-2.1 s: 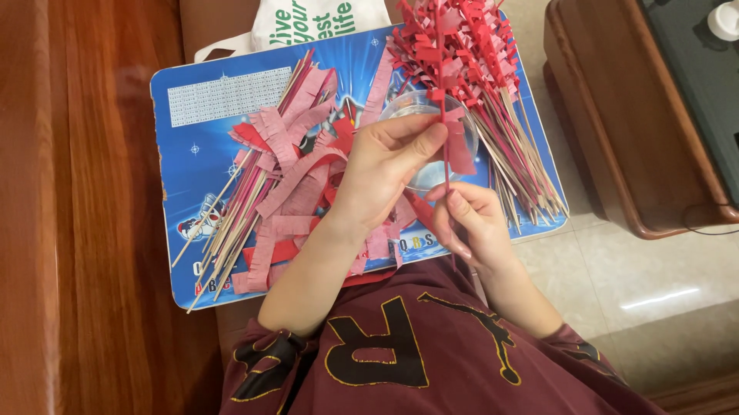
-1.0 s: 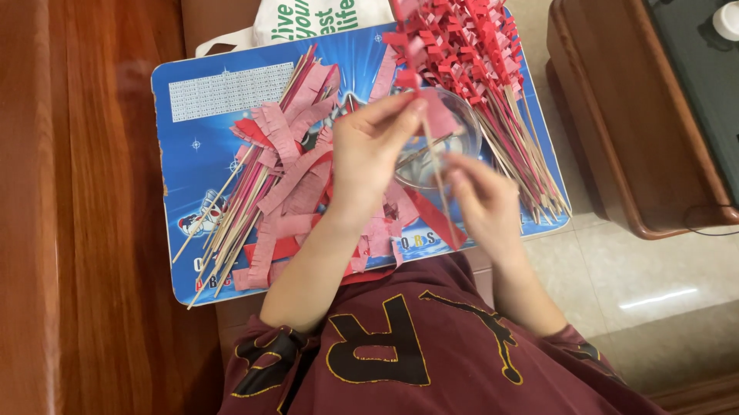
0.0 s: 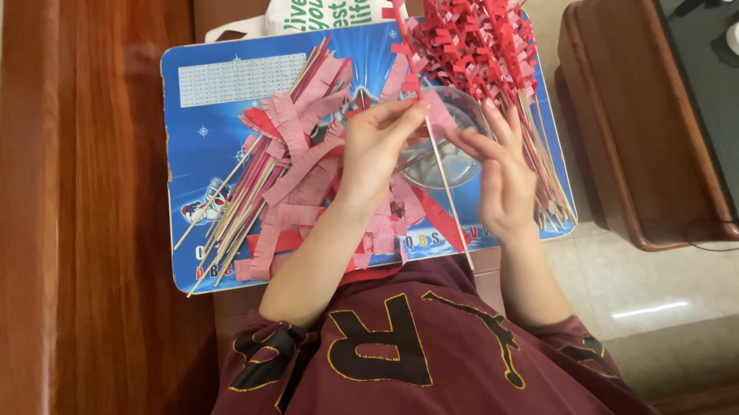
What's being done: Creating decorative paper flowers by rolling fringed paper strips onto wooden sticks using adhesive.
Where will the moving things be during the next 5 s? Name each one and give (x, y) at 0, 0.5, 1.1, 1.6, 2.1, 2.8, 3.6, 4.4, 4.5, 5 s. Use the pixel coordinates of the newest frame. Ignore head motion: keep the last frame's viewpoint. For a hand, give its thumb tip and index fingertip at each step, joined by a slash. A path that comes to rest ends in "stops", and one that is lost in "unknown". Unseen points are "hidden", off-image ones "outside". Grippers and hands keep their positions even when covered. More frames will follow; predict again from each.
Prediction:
stick wrapped with red and pink fringed paper: (424, 111) (413, 101) (439, 110) (452, 115) (451, 109) (445, 105) (426, 102) (438, 104) (438, 104) (510, 100)
left hand: (418, 108)/(424, 104) (409, 101)/(413, 94) (432, 118)/(447, 109) (449, 137)/(466, 123) (449, 140)/(470, 129) (447, 145)/(465, 139) (436, 131)/(449, 129) (439, 138)/(455, 132) (441, 140)/(457, 133) (427, 130)/(451, 112)
right hand: (491, 153)/(468, 132) (449, 176)/(449, 151) (459, 175)/(454, 149) (471, 175)/(455, 161) (477, 180)/(453, 171) (476, 187)/(449, 187) (452, 192)/(438, 167) (459, 191)/(439, 173) (462, 192)/(439, 178) (513, 187)/(482, 177)

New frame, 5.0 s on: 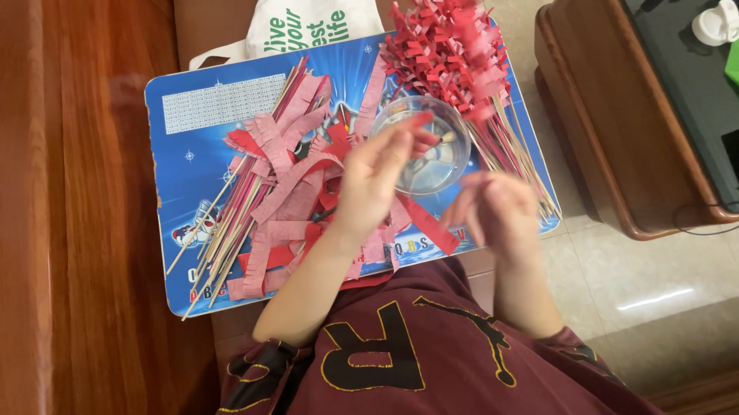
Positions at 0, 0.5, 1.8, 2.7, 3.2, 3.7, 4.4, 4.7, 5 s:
stick wrapped with red and pink fringed paper: (485, 104) (507, 81) hidden hidden hidden hidden hidden hidden hidden
thin bare red-tinted wooden stick: hidden hidden hidden (241, 176) (227, 159) (183, 144) (551, 158) (546, 175) (552, 180)
pink fringed paper strip: hidden hidden hidden hidden hidden hidden (311, 94) (321, 85) (327, 84)
left hand: (405, 136)/(429, 118) (366, 119)/(388, 102) (272, 168)/(262, 153) (243, 179)/(238, 163) (226, 170)/(219, 165) (186, 167)/(181, 163) (316, 134)/(309, 119) (338, 104)/(327, 103) (339, 102)/(331, 100)
right hand: (495, 186)/(464, 179) (528, 141)/(527, 130) (567, 136)/(564, 126) (553, 142)/(550, 131) (551, 145)/(549, 133) (540, 150)/(534, 140) (567, 159)/(553, 159) (502, 152)/(495, 145) (494, 151)/(488, 147)

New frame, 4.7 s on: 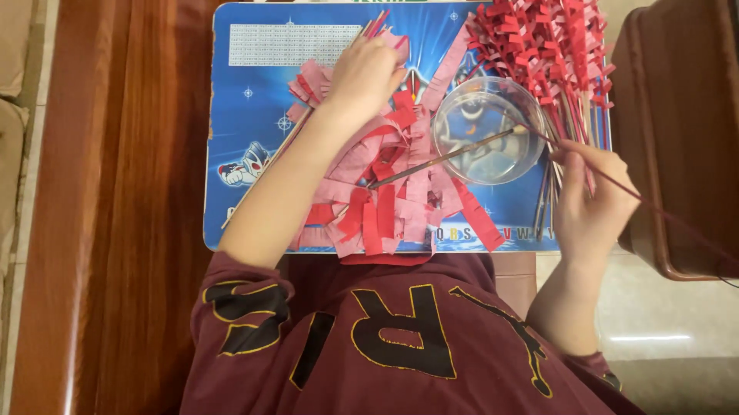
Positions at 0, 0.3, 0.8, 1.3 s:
thin bare red-tinted wooden stick: (624, 189) (629, 196) (597, 193) (638, 197)
pink fringed paper strip: (390, 48) (395, 49) (402, 53) (401, 74)
right hand: (579, 155)/(572, 147) (569, 152)/(564, 147) (550, 148)/(548, 140) (596, 159)/(586, 155)

